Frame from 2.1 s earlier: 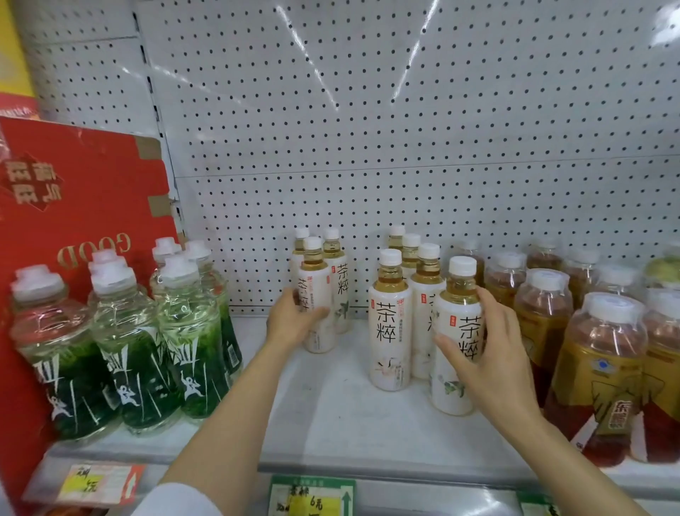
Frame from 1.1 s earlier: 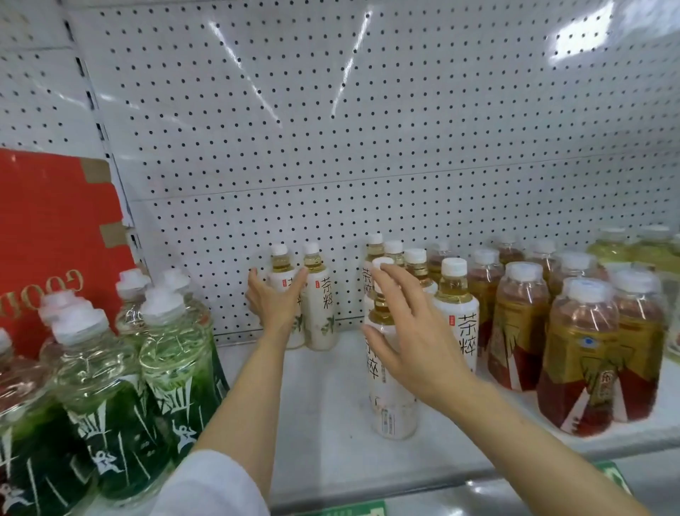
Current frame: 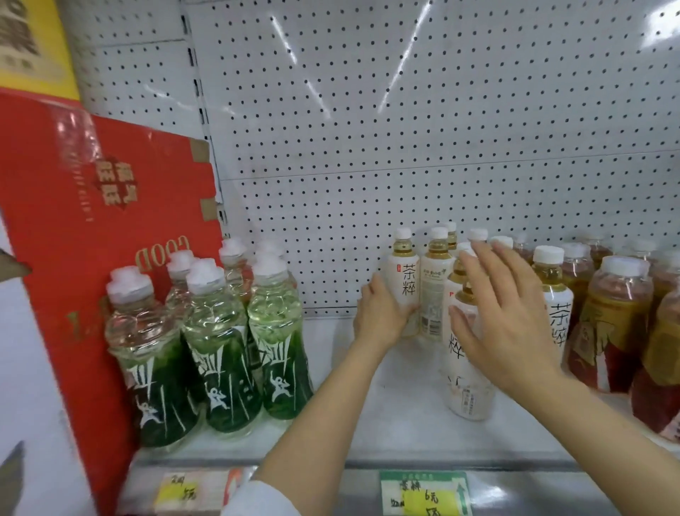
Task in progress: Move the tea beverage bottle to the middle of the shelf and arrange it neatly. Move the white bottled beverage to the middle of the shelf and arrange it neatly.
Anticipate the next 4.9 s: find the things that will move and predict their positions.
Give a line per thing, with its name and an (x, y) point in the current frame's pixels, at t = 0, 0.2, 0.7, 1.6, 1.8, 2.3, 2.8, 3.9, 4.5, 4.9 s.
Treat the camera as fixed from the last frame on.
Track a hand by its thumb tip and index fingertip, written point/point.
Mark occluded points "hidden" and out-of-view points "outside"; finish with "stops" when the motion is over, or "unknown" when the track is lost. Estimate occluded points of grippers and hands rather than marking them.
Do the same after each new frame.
green sports drink bottle: (151, 362) (151, 362) (151, 362) (151, 362) (151, 362) (151, 362) (151, 362) (169, 351) (251, 330) (281, 346)
green sports drink bottle: (221, 349) (221, 349) (215, 346) (229, 346) (235, 346) (335, 326) (350, 325) stops
green sports drink bottle: (279, 338) (279, 338) (279, 339) (366, 242) stops
green sports drink bottle: (182, 293) (182, 293) (182, 293) (182, 293) (182, 293) (182, 293) (182, 293) (182, 293) (182, 293) (216, 319)
green sports drink bottle: (236, 277) (236, 277) (236, 277) (236, 277) (236, 277) (236, 277) (236, 277) (272, 298) (255, 302) (238, 306)
green sports drink bottle: (272, 261) (272, 261) (272, 261) (274, 313) (285, 316) (389, 319) (398, 315) stops
left hand: (419, 304)/(384, 276) (349, 335)/(328, 300) (244, 375)/(176, 354) (251, 377)/(200, 355) (254, 378)/(204, 357) (350, 354)/(321, 342) (268, 362)/(197, 340) (188, 368)/(137, 348) (250, 330)/(220, 315) (233, 346)/(203, 344)
right hand: (457, 298)/(472, 252) (397, 343)/(399, 300) (256, 363)/(291, 328) (251, 341)/(292, 287) (267, 338)/(299, 301) (371, 337)/(409, 303) (373, 350)/(412, 303) (262, 320)/(283, 300) (233, 380)/(257, 322) (241, 396)/(293, 326)

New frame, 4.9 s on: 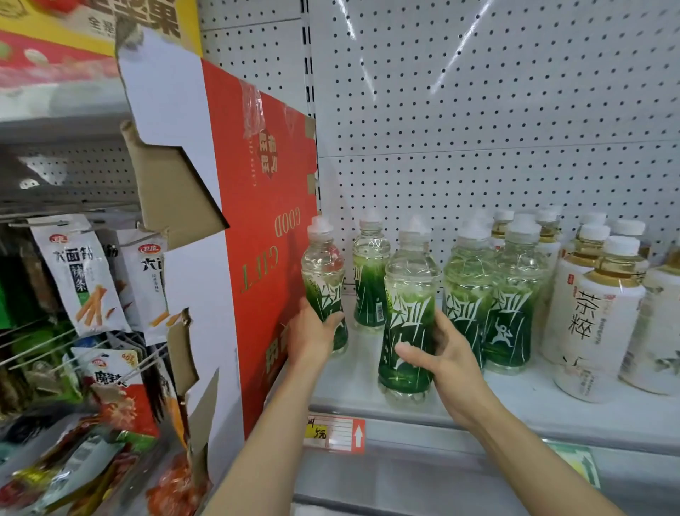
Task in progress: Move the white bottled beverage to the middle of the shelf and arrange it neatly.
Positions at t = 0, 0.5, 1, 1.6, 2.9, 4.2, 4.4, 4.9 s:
green sports drink bottle: (409, 311) (367, 313) (318, 307) stops
green sports drink bottle: (467, 296) (467, 296) (467, 296) (467, 296) (410, 290) (412, 263) stops
green sports drink bottle: (480, 218) (480, 218) (480, 218) (480, 218) (480, 218) (480, 218) (470, 277) (450, 308)
green sports drink bottle: (325, 285) (337, 273) stops
green sports drink bottle: (371, 271) (371, 271) (371, 271) (356, 269) (362, 244) stops
green sports drink bottle: (514, 296) (514, 296) (514, 296) (514, 296) (515, 295) (398, 289) (395, 287) (399, 236)
left hand: (340, 311)/(310, 308) (373, 311)/(338, 289) (339, 328)/(306, 292) (332, 326)/(297, 293) (432, 299)/(381, 277) (417, 300)/(363, 277) (413, 297)/(361, 275) (360, 336)/(299, 305)
right hand: (392, 349)/(411, 295) (365, 353)/(370, 309) (375, 305)/(405, 274) (357, 297)/(365, 279) (497, 335)/(551, 296) (464, 320)/(501, 298) (450, 310)/(482, 288) (431, 356)/(443, 324)

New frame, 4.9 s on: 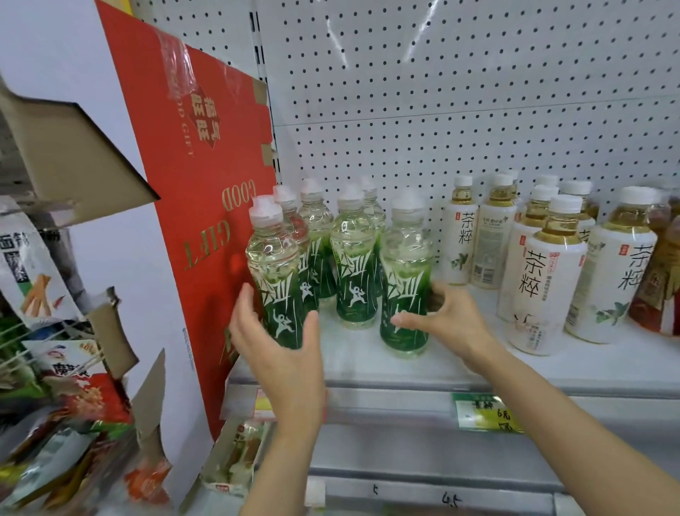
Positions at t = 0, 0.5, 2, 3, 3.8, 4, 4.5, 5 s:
white-label tea bottle: (548, 277) (548, 277) (548, 277) (465, 266) (461, 247) stops
white-label tea bottle: (459, 232) (459, 232) (459, 232) (459, 232) (459, 232) (459, 232) (477, 207) (498, 191)
white-label tea bottle: (495, 231) (495, 231) (495, 231) (495, 231) (495, 231) (495, 231) (498, 210) (502, 190)
white-label tea bottle: (526, 239) (526, 239) (526, 239) (526, 239) (513, 251) (505, 248) stops
green sports drink bottle: (276, 279) (294, 276) (286, 277) stops
green sports drink bottle: (406, 275) (344, 282) (343, 271) stops
left hand: (316, 308)/(249, 280) (319, 308)/(273, 277) (389, 306)/(374, 268) (495, 270)/(443, 257) (484, 258)/(447, 242) (458, 263)/(451, 246) (523, 182)/(489, 180) (493, 184)/(514, 183)
right hand: (390, 323)/(403, 291) (331, 329)/(355, 289) (447, 321)/(456, 306) (551, 313)/(566, 268) (496, 271)/(545, 216) (490, 266)/(539, 213) (503, 258)/(538, 204) (513, 270)/(519, 215)

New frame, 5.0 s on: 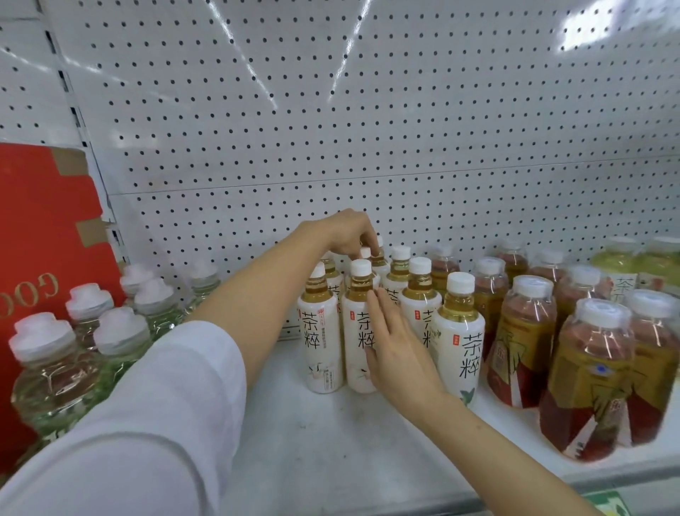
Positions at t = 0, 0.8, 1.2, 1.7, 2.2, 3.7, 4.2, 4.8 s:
white-label tea bottle: (361, 328) (363, 286) stops
white-label tea bottle: (458, 346) (456, 347) (336, 372) (325, 368) (327, 365) (324, 314) stops
white-label tea bottle: (421, 309) (421, 309) (421, 309) (423, 337) (373, 359) stops
white-label tea bottle: (398, 277) (398, 277) (398, 277) (398, 277) (398, 277) (400, 306) (425, 308) (408, 364)
left hand: (355, 254)/(377, 252) (487, 344)/(440, 294) (362, 343)/(330, 303) (346, 352)/(322, 302) (349, 365)/(310, 298) (318, 225)/(310, 220) (343, 236)/(340, 217) (432, 385)/(372, 314)
right hand: (376, 350)/(375, 292) (448, 420)/(438, 407) (431, 379)/(448, 340) (399, 356)/(428, 326) (349, 382)/(381, 327) (397, 262)/(414, 237) (414, 298)/(429, 278) (452, 300)/(417, 293)

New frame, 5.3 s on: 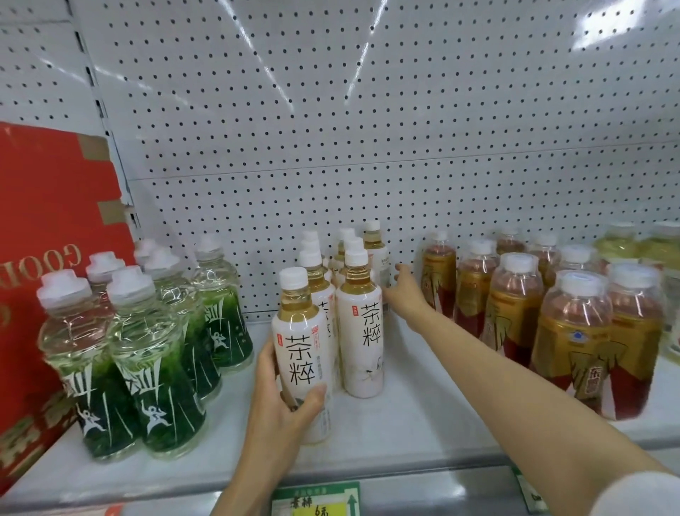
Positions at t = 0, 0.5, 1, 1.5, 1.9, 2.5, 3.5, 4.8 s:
white-label tea bottle: (319, 287) (319, 287) (319, 287) (319, 287) (319, 287) (319, 287) (294, 264) (298, 268)
white-label tea bottle: (360, 325) (360, 325) (360, 325) (360, 325) (360, 325) (360, 325) (343, 267) (435, 307)
white-label tea bottle: (303, 356) (308, 353) (313, 349) (315, 348) (314, 344) (309, 343) (305, 354) (297, 351)
white-label tea bottle: (375, 261) (376, 262) (427, 320) (365, 353) (366, 347) (361, 339) (357, 348) (350, 346)
left hand: (323, 389)/(289, 331) (329, 384)/(291, 331) (328, 395)/(297, 340) (334, 396)/(309, 336) (331, 398)/(313, 349) (335, 413)/(294, 323) (270, 284)/(313, 288) (322, 370)/(273, 312)
right hand: (371, 285)/(395, 263) (365, 283)/(377, 273) (417, 342)/(426, 306) (360, 392)/(362, 337) (351, 405)/(367, 350) (338, 396)/(354, 325) (378, 271)/(347, 285) (342, 369)/(376, 305)

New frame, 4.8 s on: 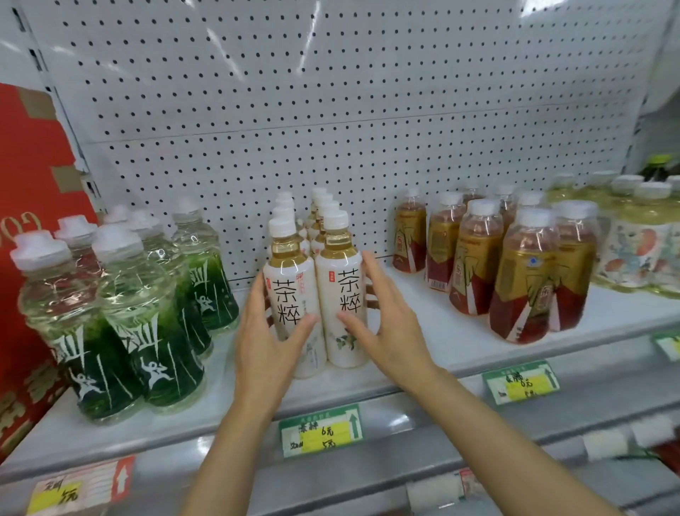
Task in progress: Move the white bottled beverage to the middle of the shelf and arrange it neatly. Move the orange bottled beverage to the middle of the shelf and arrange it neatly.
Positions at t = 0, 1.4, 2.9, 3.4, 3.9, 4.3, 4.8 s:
white-label tea bottle: (292, 300) (269, 293) stops
white-label tea bottle: (342, 290) (317, 274) stops
orange energy drink bottle: (525, 277) (501, 280) stops
orange energy drink bottle: (569, 266) (551, 270) (551, 276) stops
orange energy drink bottle: (476, 257) (476, 257) (451, 243) (447, 239) stops
orange energy drink bottle: (527, 205) (527, 205) (525, 232) (496, 230) stops
orange energy drink bottle: (444, 241) (444, 241) (444, 241) (444, 241) (440, 226) (416, 228) (413, 231)
orange energy drink bottle: (505, 206) (505, 206) (505, 206) (505, 206) (501, 221) (463, 225) (457, 230)
orange energy drink bottle: (471, 191) (471, 191) (471, 191) (471, 191) (471, 191) (471, 191) (479, 212)
left hand: (320, 312)/(266, 264) (529, 295)/(475, 264) (495, 210)/(476, 200) (485, 207)/(478, 203) (464, 202)/(452, 191) (449, 207)/(441, 196) (436, 188)/(416, 177)
right hand: (338, 310)/(365, 250) (539, 283)/(556, 255) (529, 197)/(516, 188) (527, 200)/(511, 210) (496, 193)/(493, 183) (473, 205)/(462, 196) (480, 181)/(482, 176)

